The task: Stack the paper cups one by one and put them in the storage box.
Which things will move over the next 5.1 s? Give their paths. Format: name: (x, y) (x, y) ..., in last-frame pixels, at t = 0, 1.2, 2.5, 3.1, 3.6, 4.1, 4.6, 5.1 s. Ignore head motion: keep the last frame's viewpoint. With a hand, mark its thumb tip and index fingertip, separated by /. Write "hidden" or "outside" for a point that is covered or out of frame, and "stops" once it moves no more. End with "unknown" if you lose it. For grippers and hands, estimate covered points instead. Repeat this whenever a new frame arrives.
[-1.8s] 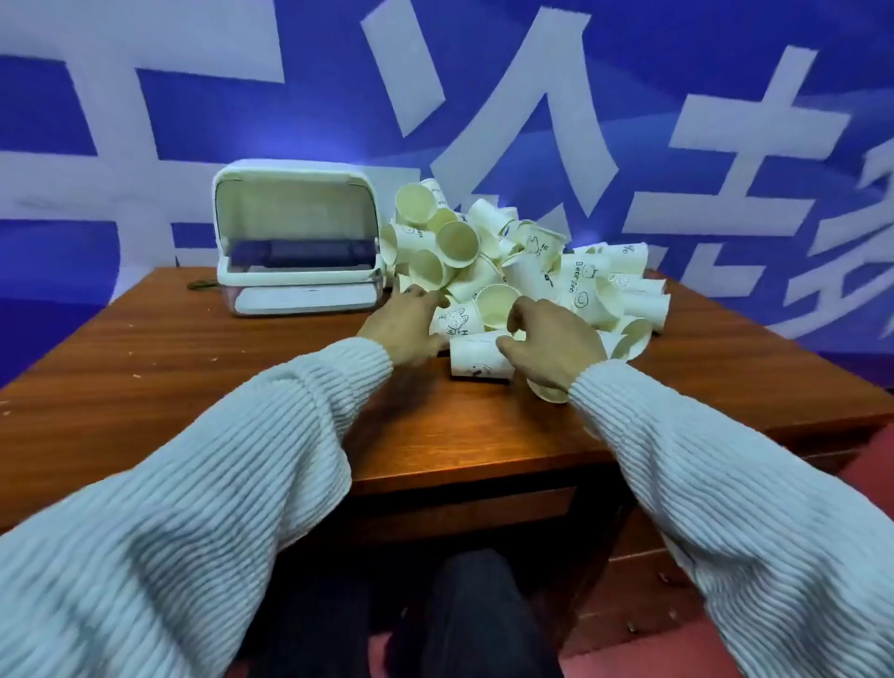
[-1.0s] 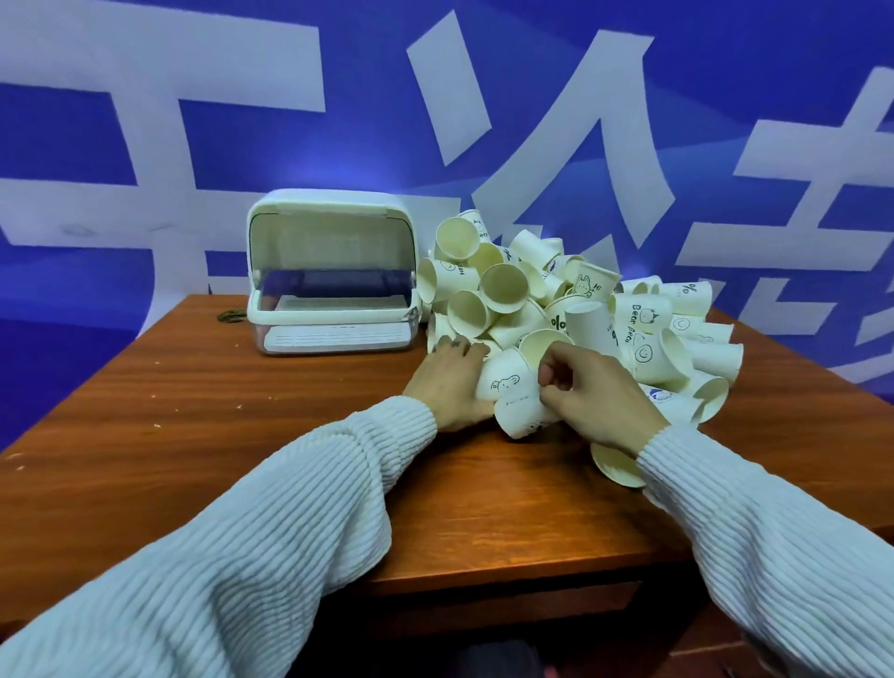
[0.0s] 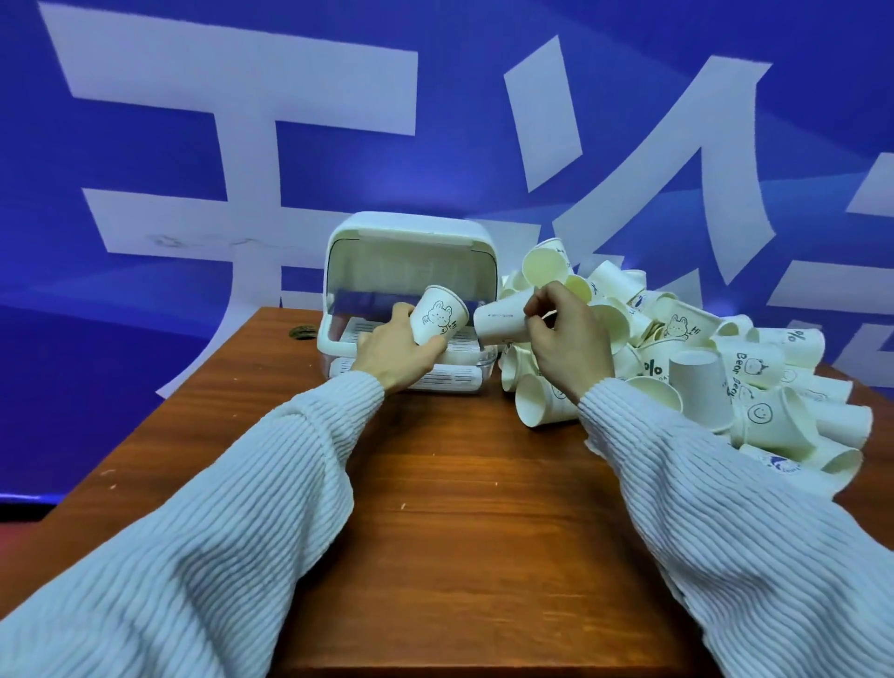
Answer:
white paper cup with small print: (503, 319) (470, 369) (470, 369) hidden hidden hidden hidden hidden
paper cup with bunny drawing: (437, 316) (461, 303) (474, 359) (474, 359) (474, 359) hidden hidden hidden
white paper cup: (545, 401) (545, 401) (595, 442) (595, 370) (486, 310) (462, 353) hidden hidden
paper cup with smiley drawing: hidden hidden (557, 414) (509, 334) (411, 286) (435, 294) (468, 337) hidden
left hand: (444, 334)/(414, 318) (474, 334)/(442, 269) (538, 403)/(548, 391) (483, 308)/(480, 320) (377, 263)/(385, 271) (402, 261)/(404, 261) (442, 309)/(446, 306) (526, 334)/(535, 324)
right hand: (539, 319)/(529, 316) (504, 347)/(494, 346) (603, 433)/(614, 420) (636, 373)/(637, 376) (524, 303)/(523, 289) (489, 343)/(482, 344) (615, 296)/(603, 292) (633, 324)/(623, 305)

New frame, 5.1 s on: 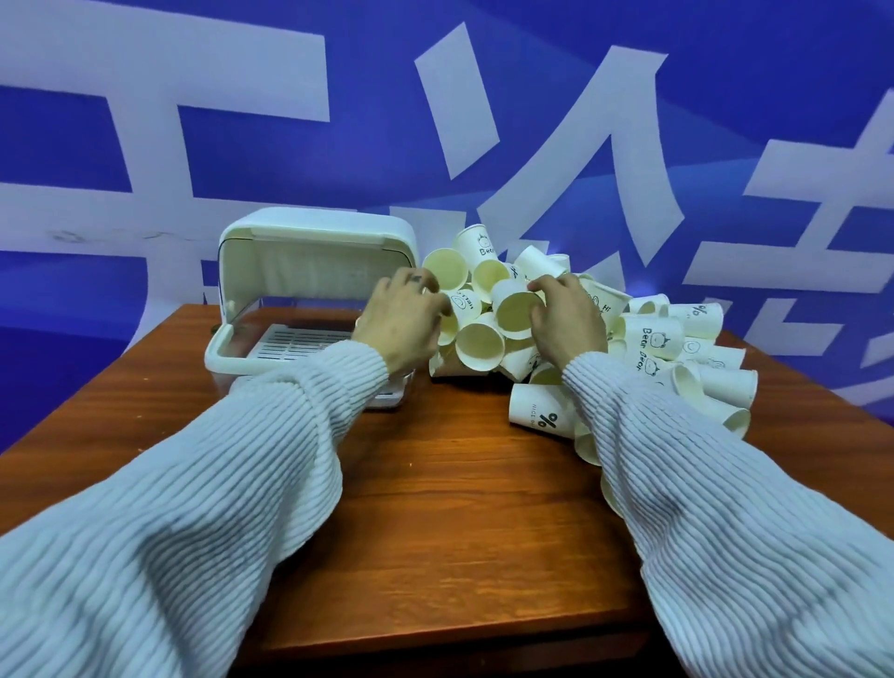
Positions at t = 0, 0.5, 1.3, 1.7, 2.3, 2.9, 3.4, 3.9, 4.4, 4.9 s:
white paper cup with logo: (515, 308) (533, 283) (389, 298) (379, 331) hidden hidden hidden hidden hidden hidden
white paper cup with doodle: (454, 315) (466, 286) (300, 262) (321, 276) (383, 327) (372, 330) (372, 330) (372, 330) hidden hidden
paper cup with percent sign: (542, 410) (542, 410) (542, 410) (542, 410) (542, 410) (538, 416) (546, 401) (421, 276) (377, 322) (387, 320)
paper cup with small dark drawing: hidden hidden (452, 393) (452, 393) (452, 393) (462, 402) (463, 337) (338, 250) (318, 261) (375, 270)
left hand: (437, 317)/(448, 307) (434, 299)/(445, 270) (335, 258)/(282, 236) (353, 276)/(311, 235) (416, 336)/(367, 307) (467, 400)/(481, 381) (448, 358)/(446, 318) (354, 262)/(311, 215) (333, 268)/(287, 221) (382, 284)/(369, 241)
right hand: (541, 303)/(532, 286) (576, 273)/(569, 274) (422, 285)/(418, 279) (405, 315)/(398, 320) (467, 326)/(461, 332) (563, 407)/(519, 390) (528, 370)/(520, 365) (460, 275)/(457, 256) (409, 309)/(403, 302) (427, 299)/(423, 319)

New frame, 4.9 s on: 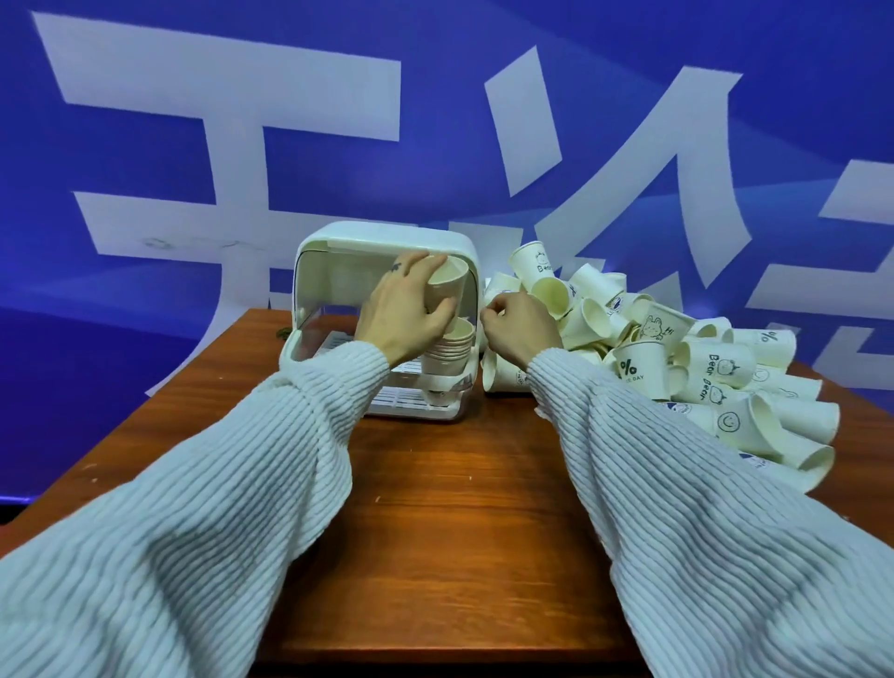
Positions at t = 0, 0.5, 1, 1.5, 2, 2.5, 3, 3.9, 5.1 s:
paper cup with small dark drawing: (444, 284) (464, 309) (453, 318) (443, 326) (443, 326) (443, 326) (443, 326) hidden hidden
white paper cup: (716, 523) (716, 523) (716, 523) (716, 523) (738, 530) (725, 477) (619, 396) (445, 321) hidden
paper cup with black doodle: (669, 461) (669, 461) (669, 461) (669, 461) (671, 450) (663, 424) (560, 350) (388, 265) (443, 320)
left hand: (451, 299)/(440, 256) (466, 319)/(464, 286) (516, 350)/(504, 306) (666, 466)/(667, 415) (669, 434)/(654, 408) (659, 404)/(651, 394) (553, 325)/(546, 331) (376, 269)/(381, 254) (568, 375)/(560, 347)
right hand: (492, 314)/(487, 333) (513, 325)/(510, 340) (574, 344)/(563, 351) (712, 445)/(712, 446) (730, 507)/(739, 488) (750, 455)/(746, 454) (656, 383)/(649, 385) (478, 311)/(478, 300) (609, 363)/(599, 370)

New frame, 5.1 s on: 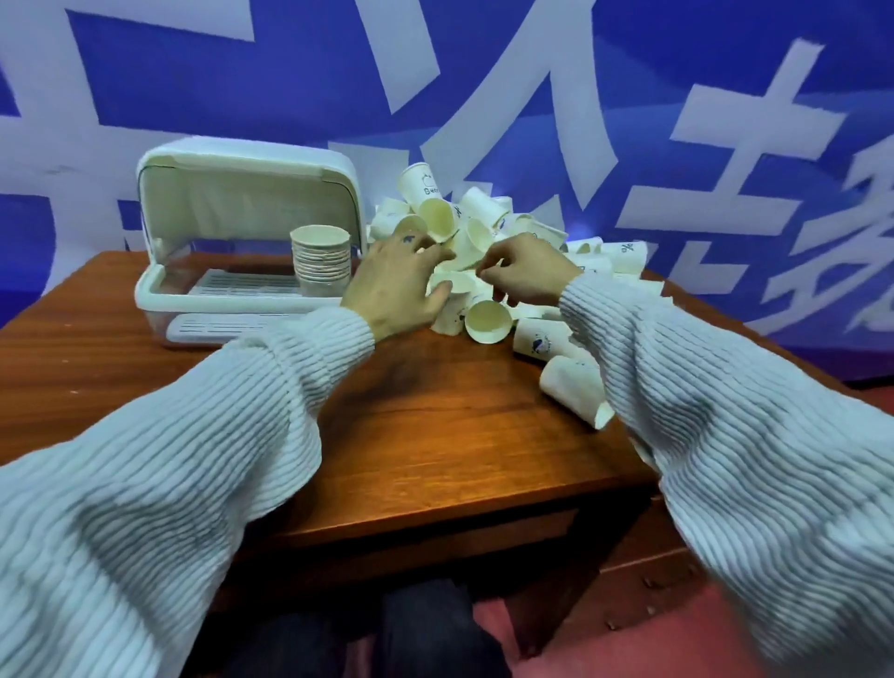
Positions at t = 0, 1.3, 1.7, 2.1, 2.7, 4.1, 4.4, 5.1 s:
paper cup with blue logo: (542, 338) (574, 359) (509, 296) (370, 196) (331, 232) hidden hidden hidden
white paper cup: hidden (525, 318) (446, 239) (265, 168) (246, 180) (319, 237) stops
plain white paper cup: (577, 390) (577, 390) (577, 390) (577, 390) (577, 390) (577, 390) (645, 363) (616, 305)
white paper cup with doodle: hidden hidden hidden hidden hidden (644, 351) (647, 346) (633, 325)
left hand: (447, 284)/(442, 261) (528, 348)/(514, 295) (459, 261)/(425, 203) (295, 164)/(224, 122) (278, 184)/(207, 140) (555, 341)/(554, 307) (599, 361)/(617, 320) (574, 337)/(559, 270)
right hand: (486, 272)/(479, 280) (606, 342)/(602, 337) (546, 296)/(540, 294) (414, 202)/(414, 178) (363, 220)/(361, 211) (591, 296)/(579, 304) (663, 347)/(636, 319) (648, 302)/(649, 299)

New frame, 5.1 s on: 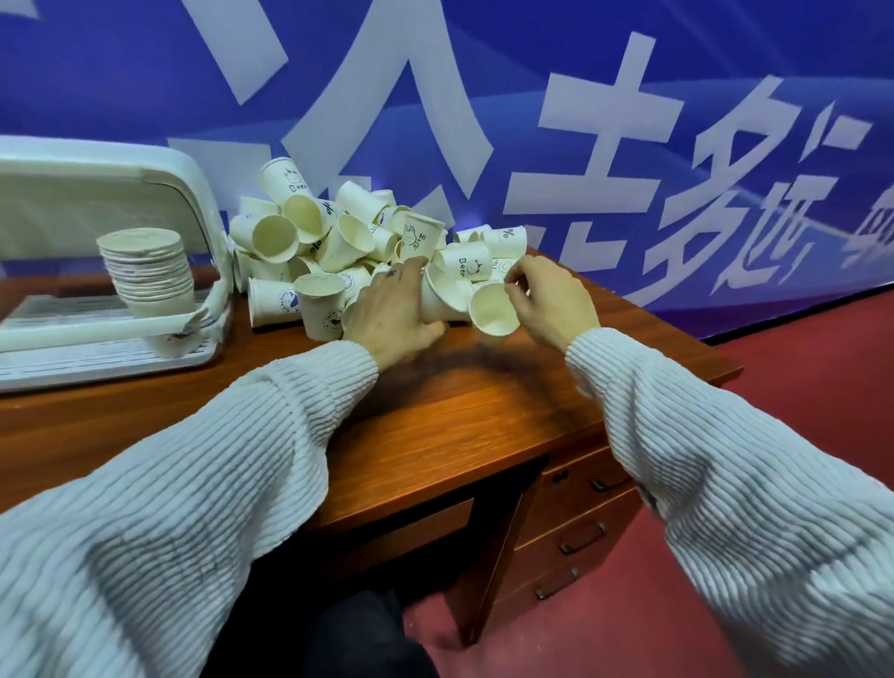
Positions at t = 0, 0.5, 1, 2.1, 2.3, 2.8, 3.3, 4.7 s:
plain white paper cup: (444, 292) (234, 202) outside (91, 149) (92, 159) (107, 227) (107, 227) hidden
white paper cup with doodle: (494, 308) (336, 238) (119, 203) (139, 242) (139, 242) hidden hidden hidden
paper cup with blue logo: (320, 305) (320, 305) (320, 305) (320, 305) (320, 305) (320, 305) (318, 302) outside
white paper cup: (360, 323) (360, 323) (360, 323) (360, 323) (360, 323) (360, 323) (362, 318) (126, 210)
left hand: (442, 326)/(420, 261) (279, 237)/(207, 159) (22, 169)/outside (139, 170)/(64, 103) (150, 185)/(80, 118) (189, 236)/(167, 202) (311, 307)/(306, 303) outside
right hand: (507, 284)/(510, 281) (384, 218)/(385, 219) (179, 192)/(175, 194) (241, 231)/(237, 245) (233, 226)/(230, 239) (296, 240)/(292, 251) (376, 305)/(369, 299) (169, 190)/(168, 188)

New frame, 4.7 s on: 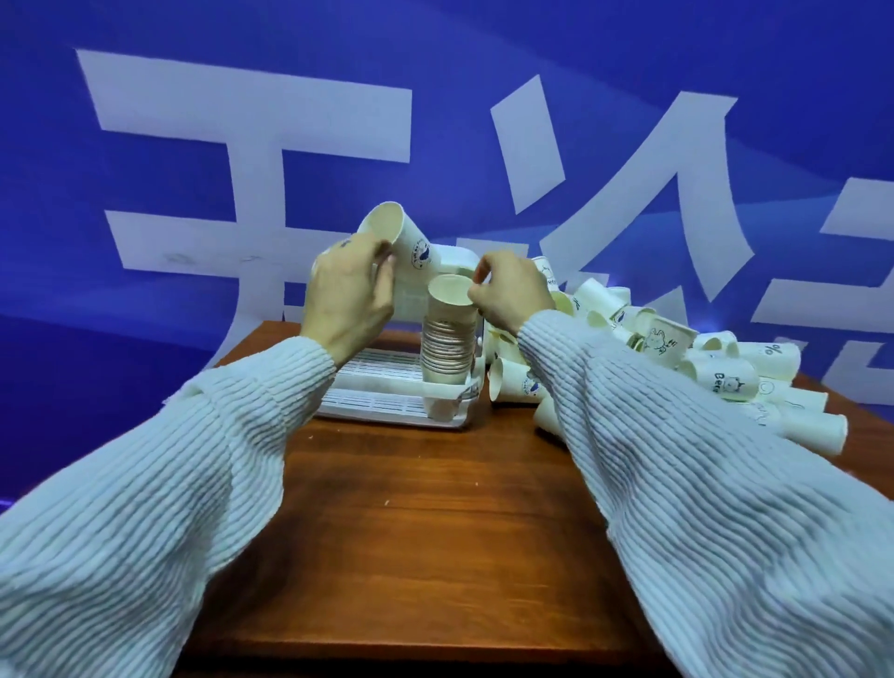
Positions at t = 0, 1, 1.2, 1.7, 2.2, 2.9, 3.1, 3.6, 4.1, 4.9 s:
stack of nested paper cups: (447, 354) (449, 332) (447, 319) (462, 321) stops
paper cup with percent sign: (549, 417) (538, 488) (538, 490) (541, 470) (503, 391) (467, 378) (470, 378) (472, 378) (411, 329) (443, 323)
white paper cup with blue logo: (515, 382) (515, 382) (515, 382) (515, 382) (522, 374) (531, 364) (540, 361) (564, 354) (491, 308) (456, 377)
left hand: (386, 257)/(386, 257) (468, 353)/(422, 288) (466, 339)/(424, 282) (472, 328)/(421, 287) (501, 388)/(494, 393) (460, 378)/(457, 385) (462, 379)/(459, 387) (466, 383)/(464, 389) (407, 346)/(409, 341) (438, 336)/(441, 334)
right hand: (481, 288)/(479, 285) (480, 422)/(501, 414) (482, 421)/(506, 443) (506, 392)/(530, 437) (526, 353)/(518, 376) (543, 382)/(553, 379) (532, 372)/(548, 367) (576, 341)/(577, 337) (512, 310)/(511, 302) (510, 340)/(500, 335)

